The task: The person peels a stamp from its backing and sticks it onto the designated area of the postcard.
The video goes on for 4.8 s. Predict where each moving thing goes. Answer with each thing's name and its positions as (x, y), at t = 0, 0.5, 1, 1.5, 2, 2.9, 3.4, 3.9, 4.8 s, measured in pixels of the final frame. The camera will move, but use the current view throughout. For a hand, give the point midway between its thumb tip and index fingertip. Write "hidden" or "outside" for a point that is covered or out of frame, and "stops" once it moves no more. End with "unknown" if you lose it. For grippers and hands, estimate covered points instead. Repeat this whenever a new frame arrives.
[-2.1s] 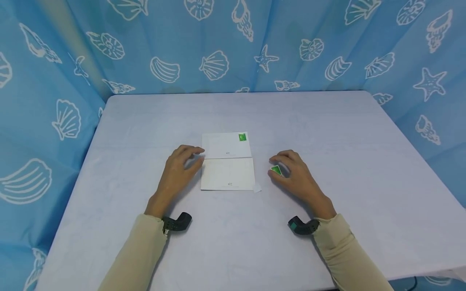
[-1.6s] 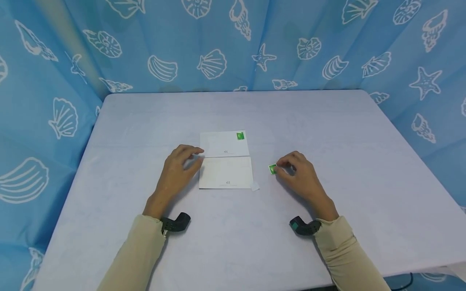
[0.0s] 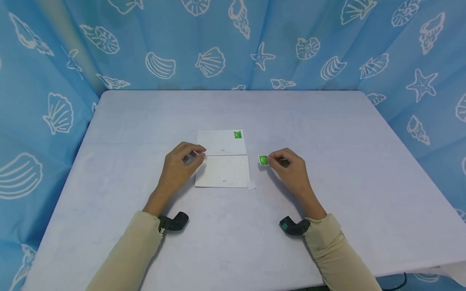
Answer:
green postage stamp: (264, 160) (254, 161) (251, 161) (244, 162) (239, 163) (235, 164) stops
left hand: (210, 153) (217, 157) (222, 159) (231, 165) (235, 168) stops
right hand: (271, 158) (262, 159) (258, 159) (252, 161) (247, 161) (243, 162) (242, 163) (244, 159) (238, 169)

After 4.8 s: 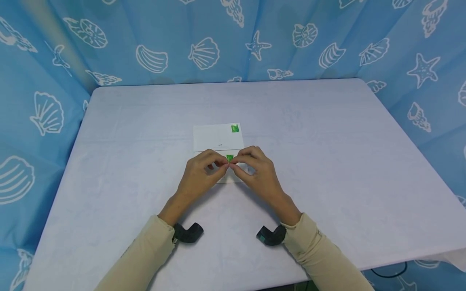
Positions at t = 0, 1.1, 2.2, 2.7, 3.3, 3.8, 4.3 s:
green postage stamp: (230, 159) (233, 157) (243, 153) (242, 154) (234, 160) stops
small white stamp backing: hidden (230, 163) (240, 173) (241, 175) stops
left hand: (232, 165) (230, 164) (239, 172) (241, 172) (237, 166) (232, 166) (232, 167)
right hand: (235, 165) (241, 161) (250, 158) (249, 159) (241, 167) (239, 168) (242, 164)

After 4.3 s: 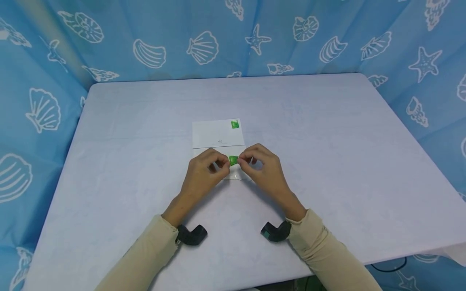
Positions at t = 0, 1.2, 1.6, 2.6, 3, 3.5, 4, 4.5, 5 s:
green postage stamp: (234, 160) (243, 152) stops
left hand: (232, 164) (207, 155) (201, 161) (200, 170) stops
right hand: (242, 161) (250, 152) (251, 151) (250, 150) (248, 152) (249, 153) (250, 146) (244, 155) (246, 152)

